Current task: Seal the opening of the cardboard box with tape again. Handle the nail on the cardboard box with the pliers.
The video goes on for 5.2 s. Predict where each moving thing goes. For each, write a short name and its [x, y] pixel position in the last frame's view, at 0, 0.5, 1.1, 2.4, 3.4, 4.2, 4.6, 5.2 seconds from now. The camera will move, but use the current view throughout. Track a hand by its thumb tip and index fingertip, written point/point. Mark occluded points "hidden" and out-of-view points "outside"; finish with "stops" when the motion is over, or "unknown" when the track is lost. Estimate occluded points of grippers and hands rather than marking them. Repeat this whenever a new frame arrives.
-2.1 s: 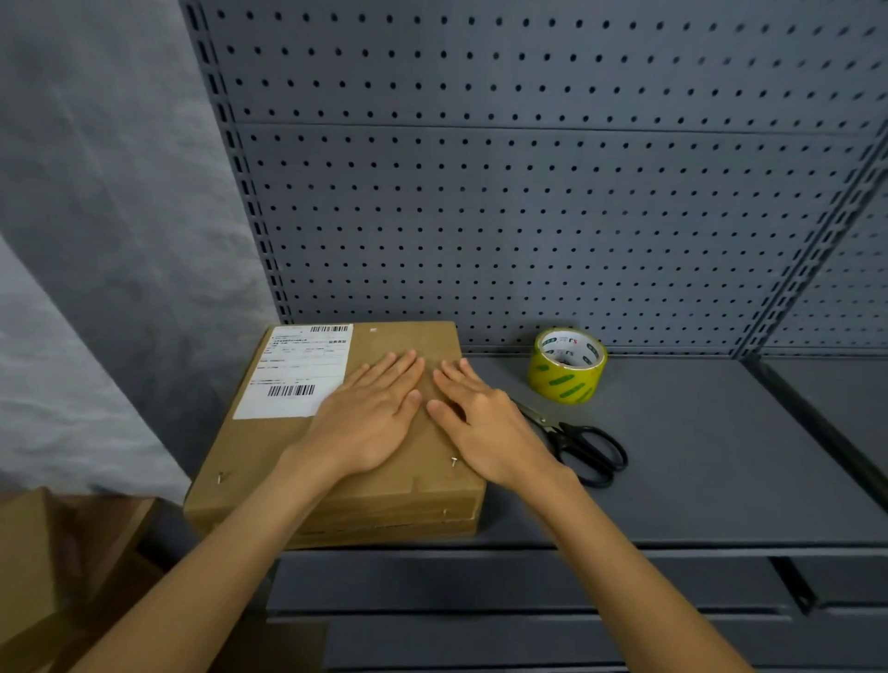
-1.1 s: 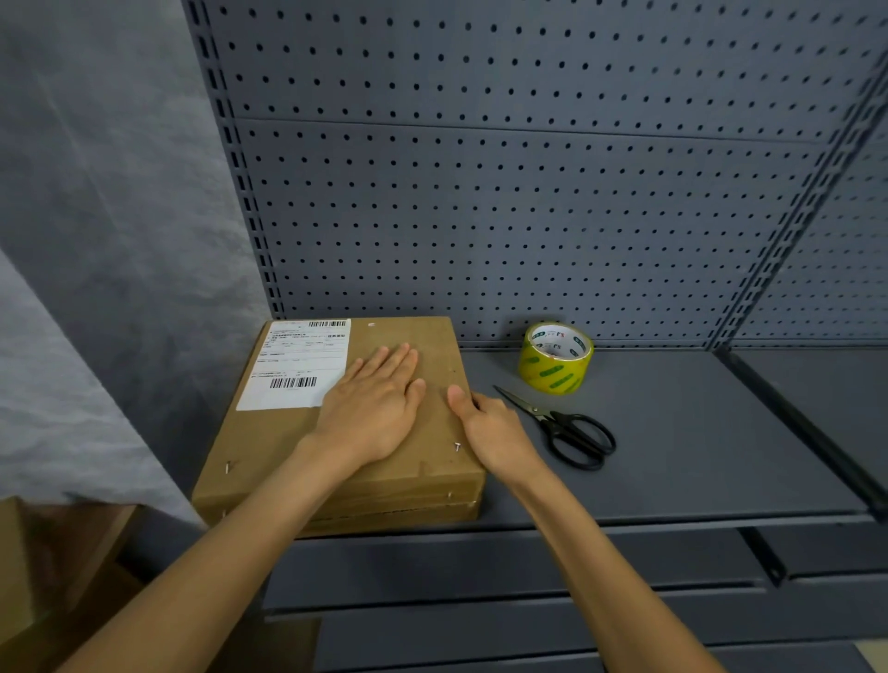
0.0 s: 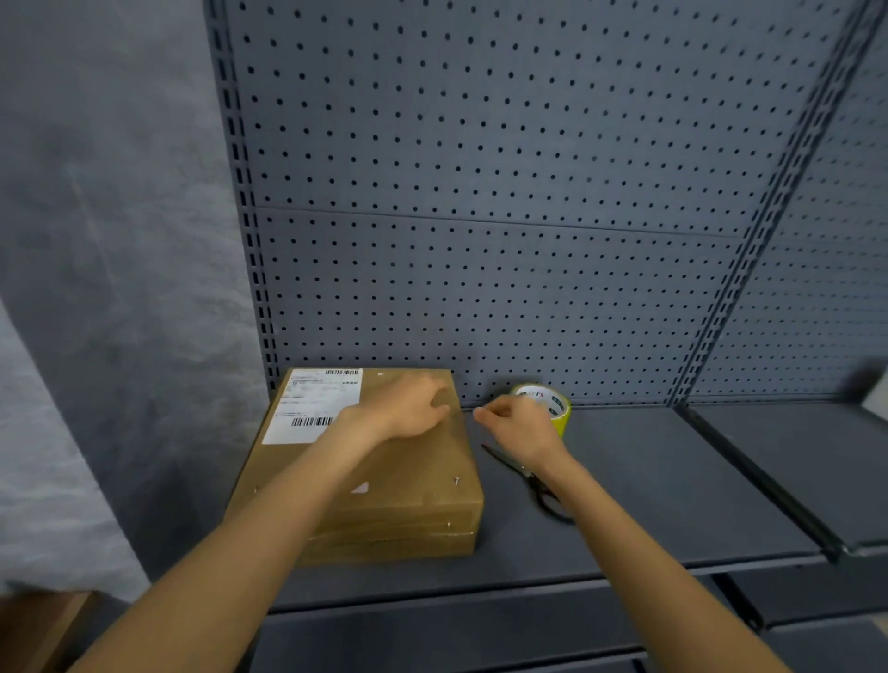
green-handled pliers: hidden outside outside outside outside outside outside [807, 418]
left hand: [448, 403]/[450, 380] [513, 351]/[508, 334] [819, 416]/[814, 401] outside outside outside outside [821, 527]/[753, 519]
right hand: [477, 408]/[483, 426] [620, 365]/[617, 343] outside outside outside outside outside [789, 441]/[764, 391]

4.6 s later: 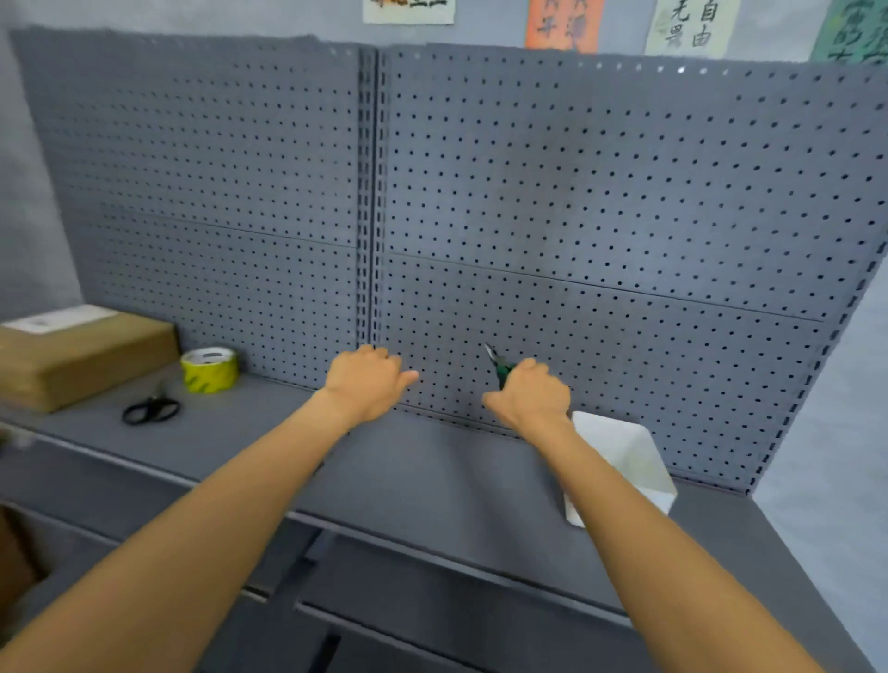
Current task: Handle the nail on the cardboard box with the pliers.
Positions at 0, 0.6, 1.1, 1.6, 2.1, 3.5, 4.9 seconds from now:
green-handled pliers: [501, 369] [135, 335] [58, 320] [61, 294] [92, 309] [40, 377] [39, 378]
left hand: [414, 368]/[388, 370] outside outside [12, 296]/[16, 290] [70, 313]/[92, 308] [71, 336]/[100, 329] [70, 338]/[102, 330]
right hand: [490, 393]/[530, 374] [142, 356]/[186, 331] [74, 341]/[95, 335] [74, 308]/[94, 303] [76, 318]/[112, 312] [4, 386]/[28, 384] [3, 389]/[24, 392]

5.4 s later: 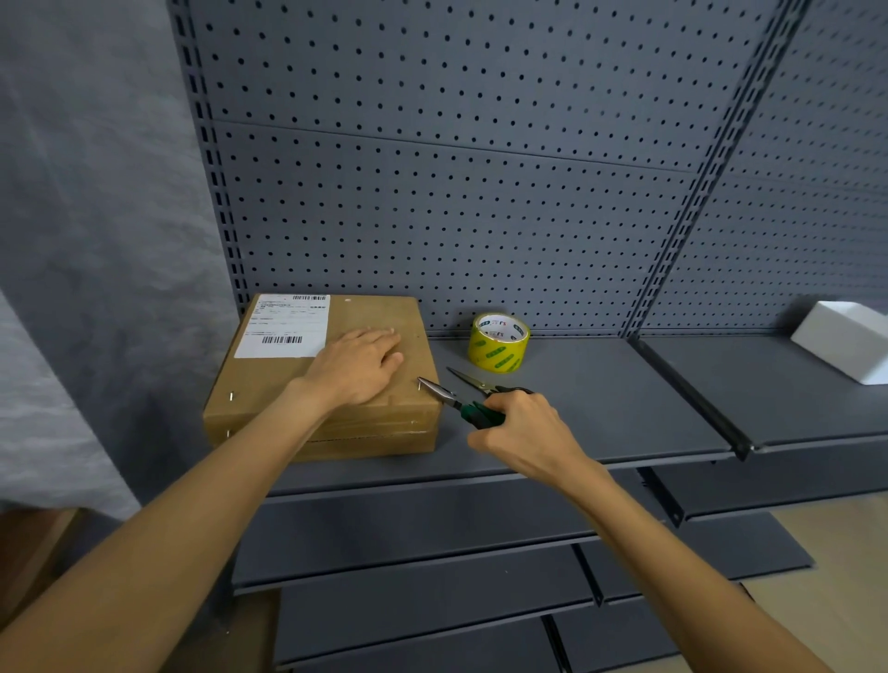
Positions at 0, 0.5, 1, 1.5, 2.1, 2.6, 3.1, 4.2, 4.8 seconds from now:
green-handled pliers: [469, 409] [459, 358] [487, 348] [560, 287] [864, 370] outside outside outside outside
small metal nail: [419, 384] [425, 355] [453, 343] [534, 278] [817, 342] outside outside [884, 303] [837, 324]
left hand: [401, 352]/[400, 328] [401, 349]/[401, 326] [400, 346]/[398, 333] [448, 301]/[439, 282] [695, 355]/[682, 328] outside outside [855, 288]/[836, 276] [833, 297]/[810, 286]
right hand: [473, 436]/[490, 434] [469, 392]/[489, 392] [494, 372]/[510, 364] [554, 322]/[580, 323] [826, 405]/[863, 409] outside outside outside outside

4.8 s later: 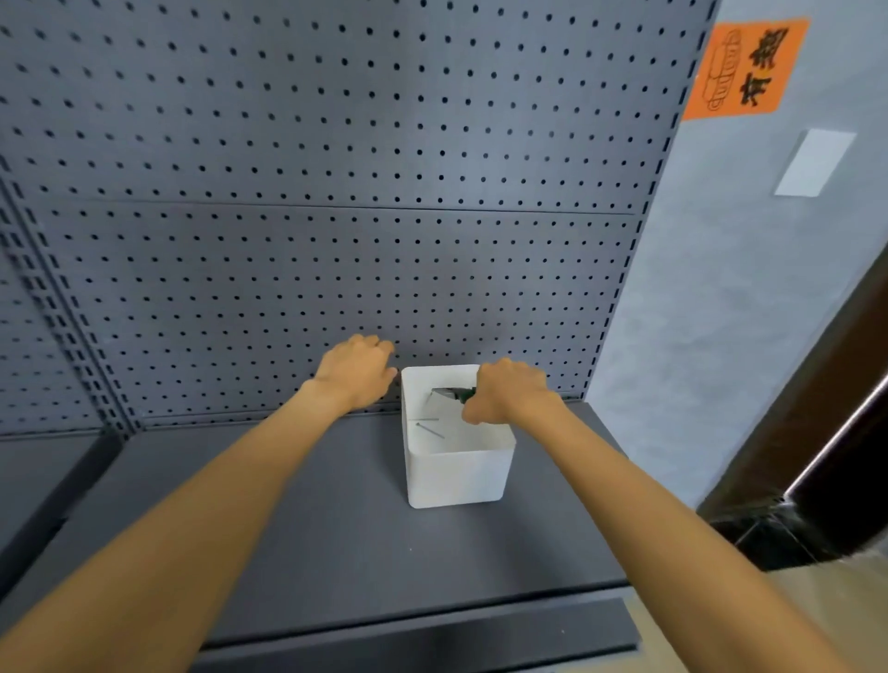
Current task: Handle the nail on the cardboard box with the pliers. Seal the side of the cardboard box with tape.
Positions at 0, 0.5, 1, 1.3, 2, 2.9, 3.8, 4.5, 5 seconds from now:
green-handled pliers: [461, 394] [459, 390] [552, 350] [564, 416] [566, 458] [554, 508] hidden hidden hidden
small metal nail: [427, 400] [429, 422] [429, 422] [429, 422] [429, 422] [429, 422] hidden hidden hidden
left hand: [395, 362]/[388, 344] [396, 360]/[391, 341] [472, 342]/[469, 322] [492, 372]/[488, 354] [484, 384]/[481, 365] [319, 337]/[312, 309] outside outside outside
right hand: [481, 407]/[491, 399] [478, 404]/[488, 395] [544, 372]/[566, 379] [552, 430]/[584, 429] [541, 457]/[575, 464] [438, 338]/[447, 318] outside outside outside

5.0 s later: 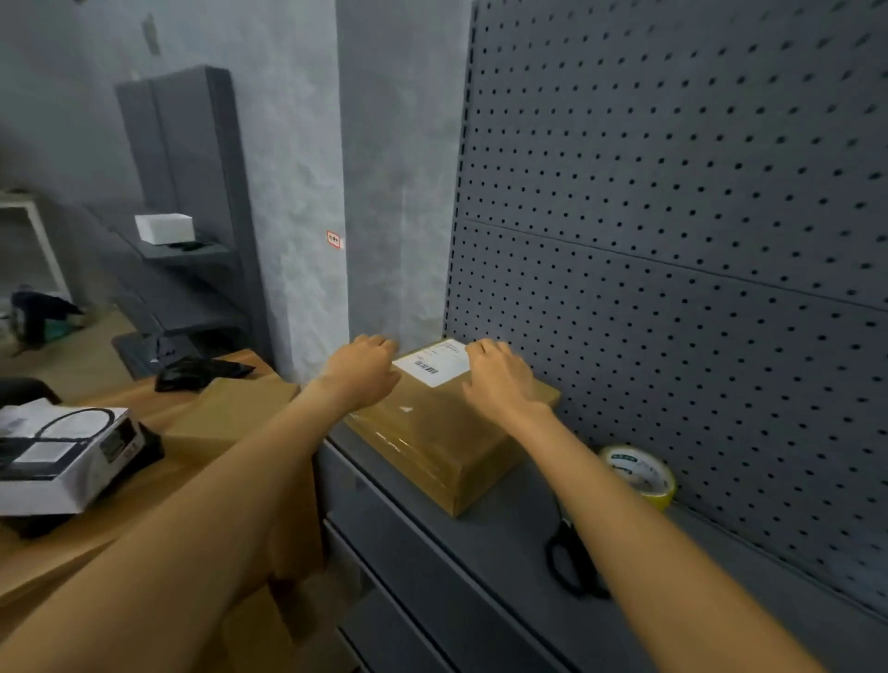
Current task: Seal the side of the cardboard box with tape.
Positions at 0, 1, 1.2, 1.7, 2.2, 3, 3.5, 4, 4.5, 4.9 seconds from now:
yellow tape roll: [637, 480] [637, 480] [637, 480] [634, 493] [613, 453] [554, 433] [548, 442] [560, 450] [557, 439] [543, 442]
left hand: [398, 364]/[394, 343] [508, 397]/[519, 387] [517, 395]/[529, 387] [517, 397]/[528, 387] [510, 387]/[527, 386] [514, 403]/[504, 390] [515, 399]/[505, 396] [511, 392]/[501, 397] [514, 400]/[500, 372] [508, 382]/[497, 383]
right hand: [471, 371]/[469, 343] [571, 428]/[599, 414] [590, 450]/[618, 440] [607, 491]/[618, 472] [582, 449]/[598, 429] [516, 425]/[530, 406] [511, 429]/[527, 411] [529, 418]/[548, 406] [522, 405]/[547, 385] [511, 399]/[531, 397]

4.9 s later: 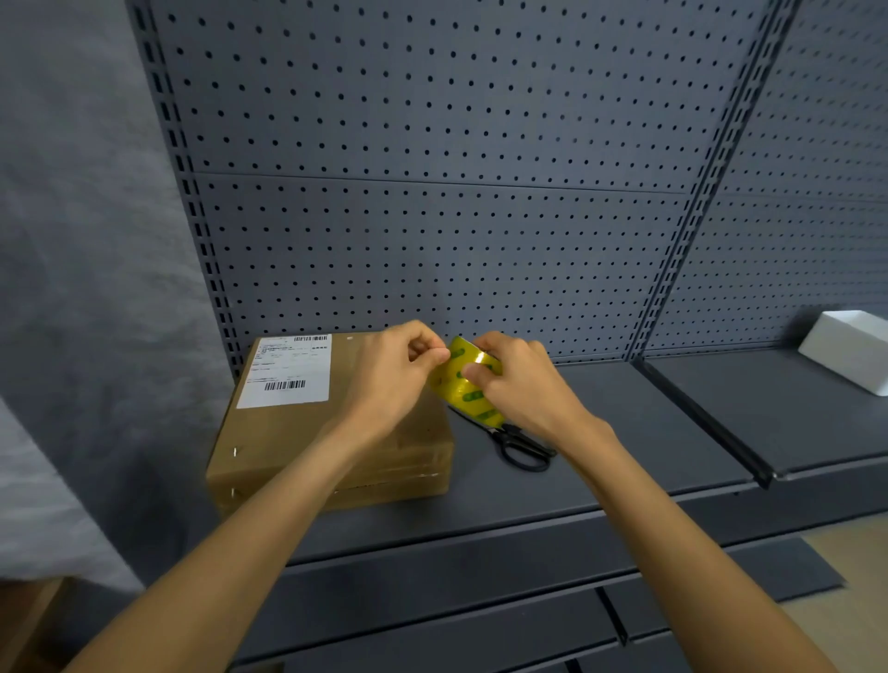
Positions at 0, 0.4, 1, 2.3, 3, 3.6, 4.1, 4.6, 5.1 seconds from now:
yellow tape roll: [472, 382] [481, 401] [502, 422] [500, 421] [497, 420] [495, 426] [492, 430] [466, 435] [453, 438]
left hand: [446, 348]/[446, 354] [449, 368]/[447, 374] [448, 370]/[449, 375] [408, 401]/[404, 404] [406, 409]/[405, 412] [407, 413]/[405, 416] [405, 414]/[391, 404] [378, 381]/[382, 370] [390, 391]/[380, 360]
right hand: [465, 361]/[468, 349] [466, 375]/[487, 383] [490, 395]/[498, 405] [452, 389]/[493, 395] [444, 402]/[481, 402] [440, 407]/[477, 405] [437, 413]/[477, 405] [410, 416]/[454, 406] [430, 411]/[430, 392]

